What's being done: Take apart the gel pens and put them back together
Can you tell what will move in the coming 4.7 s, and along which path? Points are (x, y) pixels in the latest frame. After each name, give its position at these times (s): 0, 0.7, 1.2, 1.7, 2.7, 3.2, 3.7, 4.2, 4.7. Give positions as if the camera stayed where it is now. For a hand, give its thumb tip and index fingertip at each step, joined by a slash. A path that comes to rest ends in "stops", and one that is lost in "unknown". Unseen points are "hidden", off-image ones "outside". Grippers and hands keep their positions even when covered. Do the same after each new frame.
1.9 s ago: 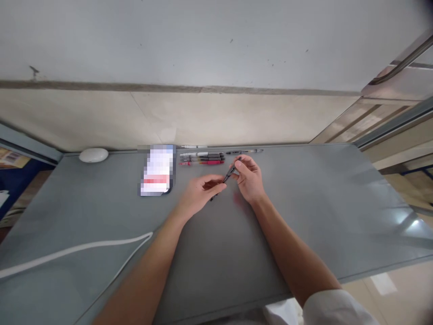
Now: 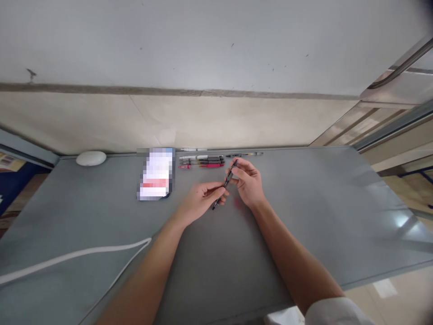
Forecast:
black gel pen barrel: (219, 198) (216, 201) (212, 198) (210, 191) (211, 189) (217, 193) (213, 198) (214, 196) (206, 176)
black gel pen grip section: (231, 173) (232, 167) (239, 149) (232, 159) (233, 158) hidden hidden hidden hidden
black ink refill: hidden hidden (216, 178) (209, 170) (212, 172) (224, 175) (225, 181) (240, 173) (238, 181)
left hand: (226, 190)/(229, 194) (223, 189)/(227, 182) (217, 185)/(219, 181) (211, 180)/(213, 175) (213, 181)/(215, 176) (225, 184)/(224, 178) (222, 190)/(224, 184) (220, 192)/(223, 189) (207, 172)/(206, 164)
right hand: (234, 170)/(236, 162) (236, 162)/(238, 154) (244, 147)/(244, 141) (234, 161)/(225, 163) (232, 163)/(225, 160) (237, 170)/(238, 164) (232, 175)/(234, 170) (251, 165)/(253, 161) (244, 170)/(244, 166)

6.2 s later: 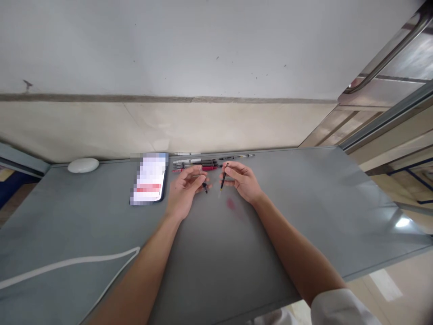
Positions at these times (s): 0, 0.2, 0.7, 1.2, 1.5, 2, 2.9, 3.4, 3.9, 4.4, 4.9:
black ink refill: (223, 179) (225, 176) (226, 178) (225, 178) (229, 176) (228, 178) (226, 178) (224, 180) (216, 174) (222, 160) (212, 174)
left hand: (205, 177)/(202, 169) (203, 177)/(200, 168) (200, 177)/(199, 169) (202, 178)/(201, 169) (202, 179)/(202, 168) (201, 178)/(200, 167) (198, 175)/(196, 165) (198, 175)/(196, 166) (203, 178)/(205, 170) (207, 183)/(212, 178) (208, 184)/(211, 177)
right hand: (228, 170)/(226, 167) (229, 167)/(227, 164) (230, 166)/(227, 163) (230, 167)/(228, 164) (233, 165)/(233, 162) (230, 166)/(229, 164) (229, 166)/(228, 163) (227, 168)/(227, 165) (220, 163)/(223, 160) (233, 147)/(236, 147) (219, 167)/(224, 165)

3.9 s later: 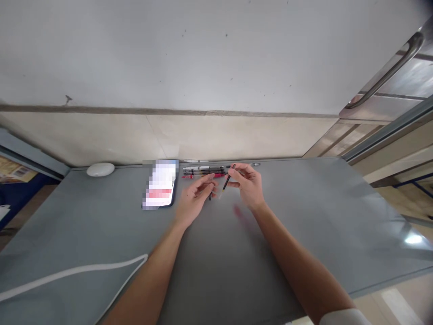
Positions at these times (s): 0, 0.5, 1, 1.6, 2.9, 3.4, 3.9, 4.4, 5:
black gel pen barrel: (211, 191) (209, 190) (210, 191) (205, 189) (211, 188) (208, 190) stops
black gel pen grip section: hidden hidden hidden (235, 170) (234, 175) (229, 183) (231, 178) (239, 168) (238, 169)
black ink refill: (227, 181) (232, 168) (222, 181) (215, 180) (212, 172) (206, 172) (213, 178) (215, 181) (217, 182)
left hand: (214, 185)/(215, 176) (218, 190)/(222, 185) (218, 190)/(220, 184) (215, 186)/(215, 181) (214, 184)/(214, 178) (210, 185)/(211, 174) (210, 186)/(214, 177) (209, 190)/(216, 183) (210, 190)/(218, 183)
right hand: (231, 171)/(233, 168) (243, 157)/(245, 156) (230, 174)/(234, 173) (233, 175)/(231, 169) (236, 178)/(228, 174) (231, 182)/(231, 175) (233, 175)/(237, 170) (243, 165)/(249, 163) (243, 167)/(249, 164)

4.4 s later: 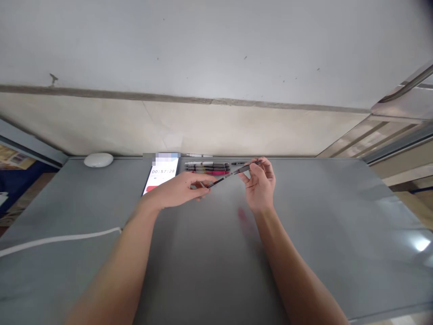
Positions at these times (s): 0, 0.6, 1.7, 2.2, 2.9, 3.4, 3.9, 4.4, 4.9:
black gel pen barrel: (205, 188) (207, 188) (214, 187) (221, 198) (218, 191) (221, 195) (222, 196) (219, 190) (224, 198)
black gel pen grip section: (246, 167) (245, 169) (234, 176) (242, 183) (239, 175) (240, 180) (240, 180) (237, 176) (242, 182)
left hand: (211, 190)/(220, 182) (212, 190)/(221, 183) (224, 187)/(224, 192) (233, 193)/(230, 209) (227, 189)/(227, 198) (231, 192)/(229, 202) (229, 192)/(228, 203) (228, 189)/(229, 193) (232, 195)/(230, 208)
right hand: (252, 165)/(259, 163) (252, 167)/(259, 163) (239, 171)/(244, 170) (247, 175)/(252, 173) (245, 171)/(248, 168) (246, 173)/(251, 172) (245, 174)/(249, 171) (244, 171)/(248, 169) (246, 177)/(249, 173)

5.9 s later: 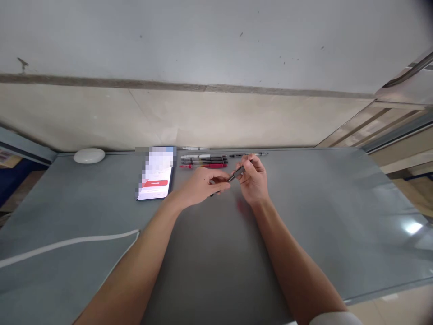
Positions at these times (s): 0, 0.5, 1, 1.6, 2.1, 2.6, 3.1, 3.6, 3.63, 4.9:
black gel pen barrel: (219, 188) (221, 191) (219, 186) (220, 187) (221, 195) (216, 189) (220, 172) (241, 168) (245, 167) (257, 175)
black gel pen grip section: (238, 172) (240, 173) (238, 170) (240, 170) (241, 176) (234, 172) (197, 154) (212, 169) (216, 167) (233, 177)
left hand: (230, 185)/(225, 195) (231, 186)/(231, 196) (229, 183)/(229, 192) (230, 183)/(226, 192) (232, 190)/(231, 203) (227, 186)/(222, 196) (220, 169)/(218, 167) (223, 179)/(224, 176) (223, 180)/(224, 174) (224, 198)/(221, 177)
right hand: (245, 164)/(248, 162) (246, 167)/(250, 164) (244, 164)/(248, 162) (246, 162)/(249, 162) (247, 168)/(250, 166) (242, 165)/(243, 162) (233, 183)/(230, 176) (254, 172)/(251, 166) (257, 170)/(253, 165) (273, 168)/(266, 179)

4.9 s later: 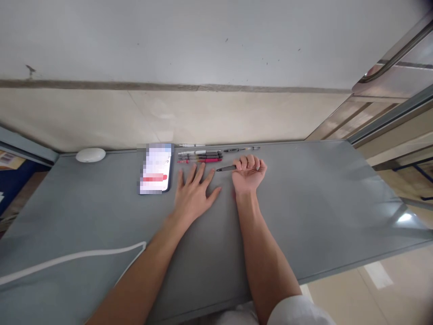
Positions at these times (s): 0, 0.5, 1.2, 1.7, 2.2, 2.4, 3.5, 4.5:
black gel pen barrel: (248, 166) (248, 166) (249, 164) (246, 166) (246, 166) (245, 165) (246, 170) (241, 178)
black gel pen grip section: (226, 169) (226, 167) (226, 168) (225, 168) (224, 169) (224, 168) (223, 177) (222, 181)
red gel pen: (200, 161) (200, 161) (200, 161) (200, 161) (200, 161) (200, 161) (199, 170) (200, 170)
right hand: (261, 159)/(256, 169) (263, 158)/(257, 166) (266, 158)/(257, 166) (259, 158)/(254, 168) (260, 158)/(254, 168) (259, 159)/(254, 169) (269, 161)/(252, 175) (238, 181)/(228, 179)

